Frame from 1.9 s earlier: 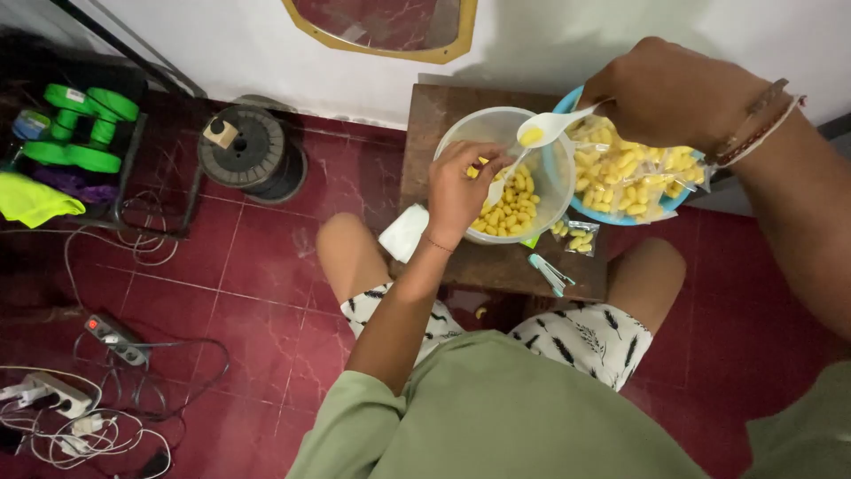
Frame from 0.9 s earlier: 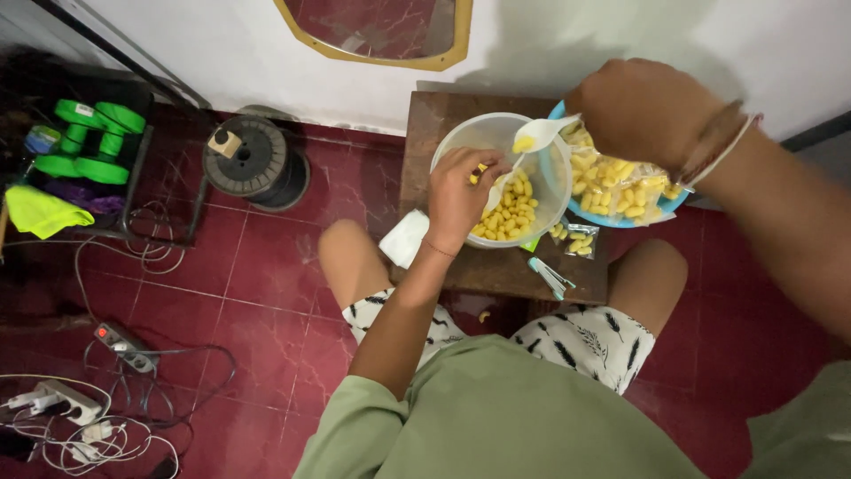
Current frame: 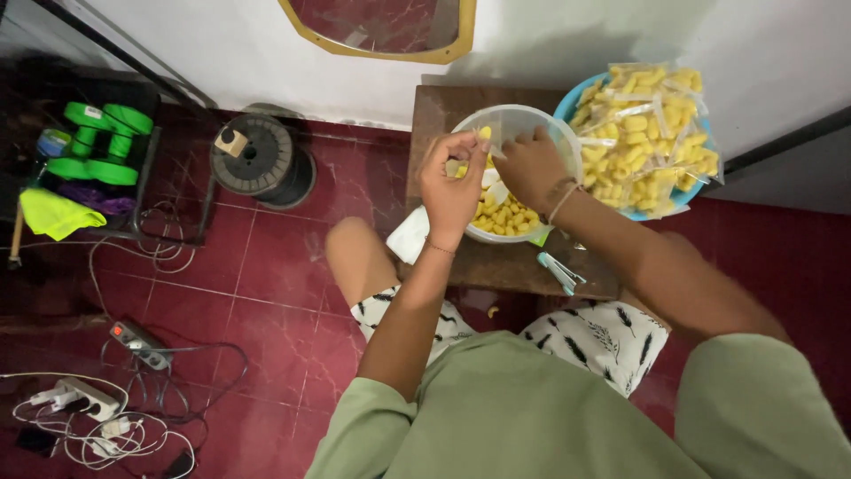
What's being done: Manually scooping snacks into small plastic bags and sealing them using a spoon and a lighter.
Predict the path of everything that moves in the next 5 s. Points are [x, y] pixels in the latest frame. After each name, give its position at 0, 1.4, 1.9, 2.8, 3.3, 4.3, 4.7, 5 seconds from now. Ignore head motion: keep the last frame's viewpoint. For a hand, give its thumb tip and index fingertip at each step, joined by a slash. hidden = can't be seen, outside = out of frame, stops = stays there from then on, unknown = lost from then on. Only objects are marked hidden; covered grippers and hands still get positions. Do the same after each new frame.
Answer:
white plastic soup spoon: hidden [510, 184] [538, 170] [566, 157] [566, 119] [515, 136] [520, 118] [519, 131]
small clear plastic snack bag: [487, 133] [493, 136] [490, 124] [501, 142] [509, 148] [497, 145] [502, 141] [499, 151]
left hand: [486, 143]/[475, 138] [492, 144]/[482, 135] [493, 136]/[480, 126] [499, 150]/[497, 144] [510, 157]/[505, 147] [508, 156]/[484, 145] [512, 155]/[497, 123] [507, 154]/[498, 139]
right hand: [503, 164]/[502, 164] [502, 179]/[514, 178] [558, 160]/[557, 156] [609, 141]/[596, 148] [610, 94]/[603, 97] [567, 125]/[558, 127] [593, 100]/[581, 109] [581, 104]/[563, 113]

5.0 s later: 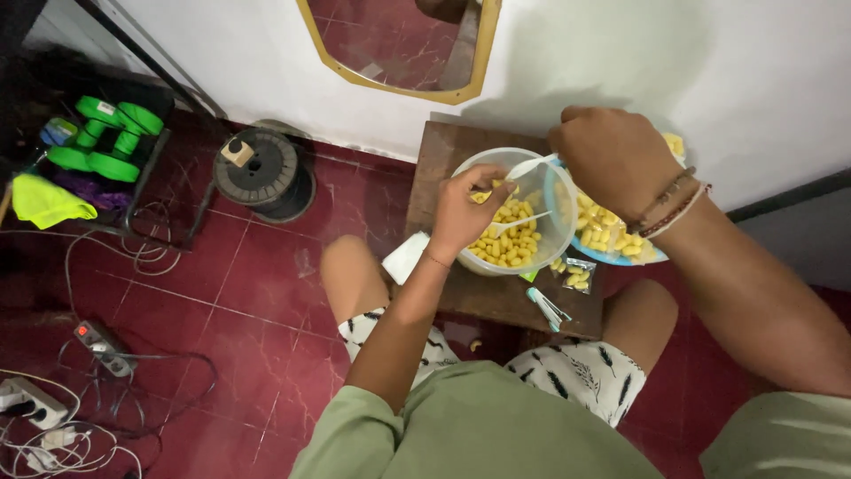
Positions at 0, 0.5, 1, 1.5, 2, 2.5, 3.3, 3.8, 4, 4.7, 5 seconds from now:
white plastic soup spoon: [528, 166] [528, 203] [515, 221] stops
small clear plastic snack bag: [507, 184] [500, 169] [498, 168] [517, 168] [516, 179] [515, 178] [514, 177] [511, 173] [512, 174] stops
left hand: [513, 187]/[507, 172] [497, 162]/[489, 158] [497, 158]/[496, 152] [516, 166]/[513, 147] [502, 172]/[492, 155] [504, 171]/[493, 169] [502, 169]/[491, 168] [501, 174]/[502, 153] [501, 175]/[501, 158] [495, 170]/[500, 163] [503, 176]/[505, 165]
right hand: [585, 149]/[567, 156] [551, 202]/[550, 200] [535, 160]/[525, 154] [529, 160]/[524, 153] [531, 167]/[534, 164] [525, 176]/[530, 155] [529, 169]/[533, 172] [522, 176]/[528, 161] [525, 173]/[528, 164] stops

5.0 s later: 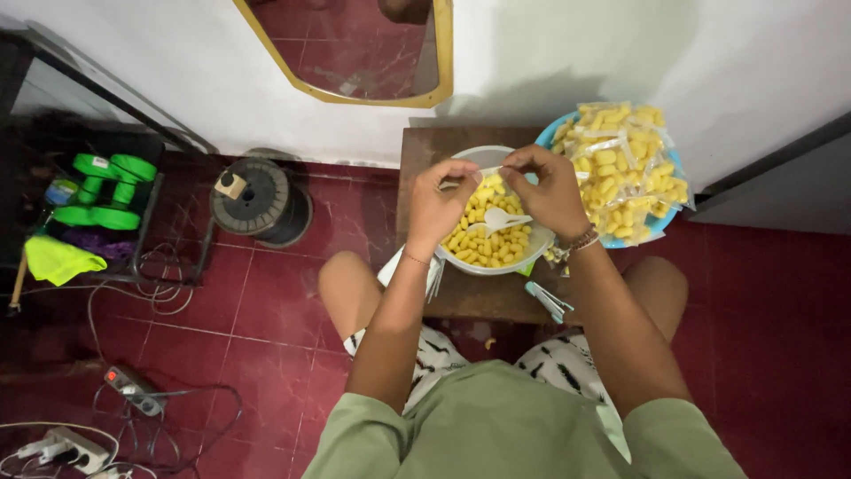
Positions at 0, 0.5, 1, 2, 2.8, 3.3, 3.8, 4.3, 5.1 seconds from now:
small clear plastic snack bag: [491, 180] [487, 182] [486, 183] [495, 195] [491, 198] [495, 196] [488, 200] [488, 202] [635, 119]
light teal stapler: [548, 301] [548, 301] [548, 301] [568, 152] [506, 159] [533, 136] [503, 159] [514, 154] [684, 135]
left hand: [478, 178]/[478, 167] [492, 183]/[486, 167] [477, 176]/[480, 170] [488, 188]/[487, 176] [492, 191]/[485, 180] [486, 184]/[483, 174] [482, 185]/[466, 180] [483, 189]/[464, 180] [380, 218]/[375, 203]
right hand: [503, 171]/[503, 164] [502, 170]/[507, 165] [593, 190]/[596, 198] [562, 138]/[546, 162] [531, 114]/[509, 155] [561, 110]/[526, 147] [533, 123]/[502, 155] [552, 107]/[516, 138] [660, 115]/[663, 116]

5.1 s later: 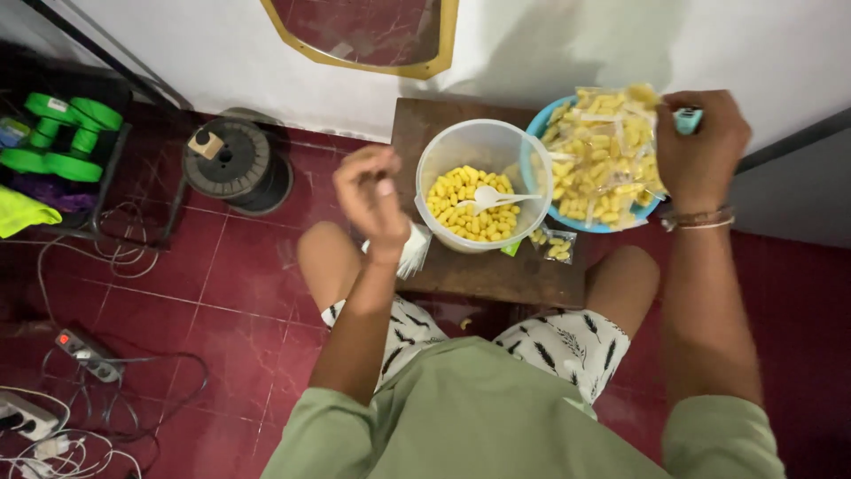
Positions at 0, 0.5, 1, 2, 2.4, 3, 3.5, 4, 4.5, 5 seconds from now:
white plastic soup spoon: [496, 198] [496, 198] [496, 198] [496, 198] [496, 198] [496, 198] [496, 198] [489, 196] [481, 200] [473, 204]
small clear plastic snack bag: [642, 101] [634, 117] stops
small clear plastic snack bag: hidden [407, 239] [407, 239] [471, 173] [486, 133] [482, 149] [487, 148] [481, 145] stops
light teal stapler: [686, 121] [649, 148] [533, 291] [532, 271] stops
left hand: [384, 179]/[378, 164] [399, 238]/[393, 230] [407, 242]/[404, 239] [476, 183]/[468, 171] [486, 154]/[487, 135] [477, 149]/[478, 144] [475, 147]/[481, 144] [475, 147]/[473, 143] [470, 146]/[464, 139] [469, 144]/[463, 138]
right hand: [663, 101]/[666, 102] [628, 133]/[642, 115] [531, 302]/[532, 280] [486, 173]/[489, 160] [494, 140]/[494, 135] [492, 155]/[490, 139] [496, 154]/[511, 124] [505, 198]/[508, 198] [490, 200]/[493, 204] [486, 191]/[490, 200]

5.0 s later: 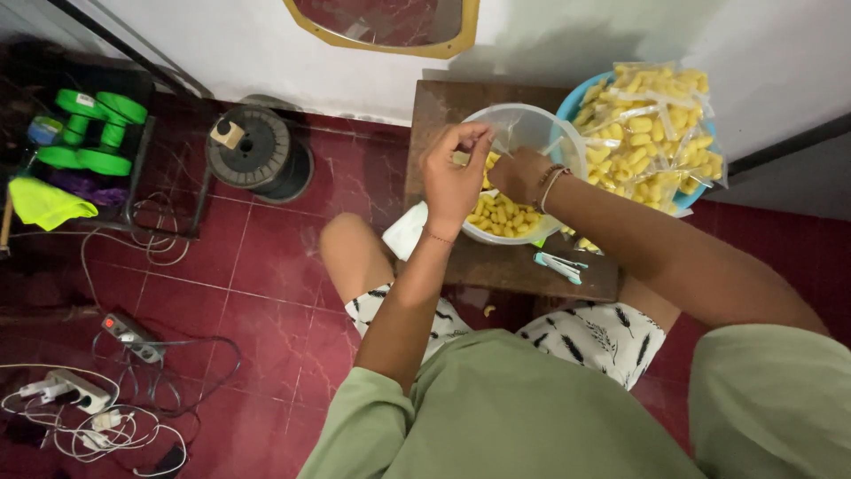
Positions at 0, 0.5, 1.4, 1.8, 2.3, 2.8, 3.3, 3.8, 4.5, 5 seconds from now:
white plastic soup spoon: [497, 194] [488, 198] [491, 197] [489, 196] [515, 185] [555, 172] [565, 163] [565, 144] [565, 135] [566, 134]
small clear plastic snack bag: [500, 136] [501, 133] [503, 135] [499, 134] [478, 120] [490, 119] [498, 134] [528, 163] [516, 151] [510, 143]
left hand: [492, 135]/[486, 129] [493, 134]/[488, 128] [495, 135]/[488, 130] [494, 135]/[488, 128] [475, 128]/[468, 119] [484, 131]/[479, 120] [494, 140]/[492, 130] [525, 163]/[533, 161] [507, 151]/[511, 145] [496, 148]/[499, 142]
right hand: [511, 178]/[515, 188] [509, 186]/[500, 188] [500, 189]/[501, 189] [495, 185]/[498, 186] [535, 165]/[516, 161] [587, 155]/[565, 150] [600, 152]/[581, 147] [604, 137]/[587, 135] [603, 132]/[589, 126] [604, 132]/[590, 124]

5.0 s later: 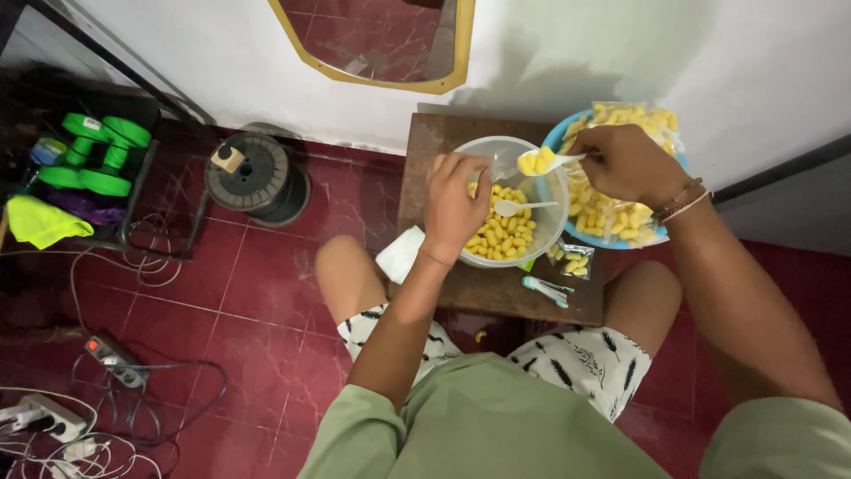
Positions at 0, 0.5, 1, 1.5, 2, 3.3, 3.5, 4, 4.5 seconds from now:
white plastic soup spoon: [549, 161] [557, 158] [548, 151] [532, 159] [518, 165] [499, 195] [497, 199] hidden hidden
small clear plastic snack bag: [499, 169] [506, 171] [507, 172] [506, 172] [498, 179] [471, 153] stops
left hand: [486, 173]/[489, 168] [491, 172]/[495, 170] [492, 173]/[497, 168] [497, 172]/[499, 164] [517, 197]/[500, 154] [487, 168]/[458, 131] stops
right hand: [585, 161]/[572, 153] [596, 152]/[579, 148] [604, 141]/[577, 139] [578, 151]/[555, 152] [569, 154]/[564, 162] [511, 191]/[517, 194] [514, 193]/[522, 197] [505, 205]/[519, 211] [512, 205]/[512, 203]

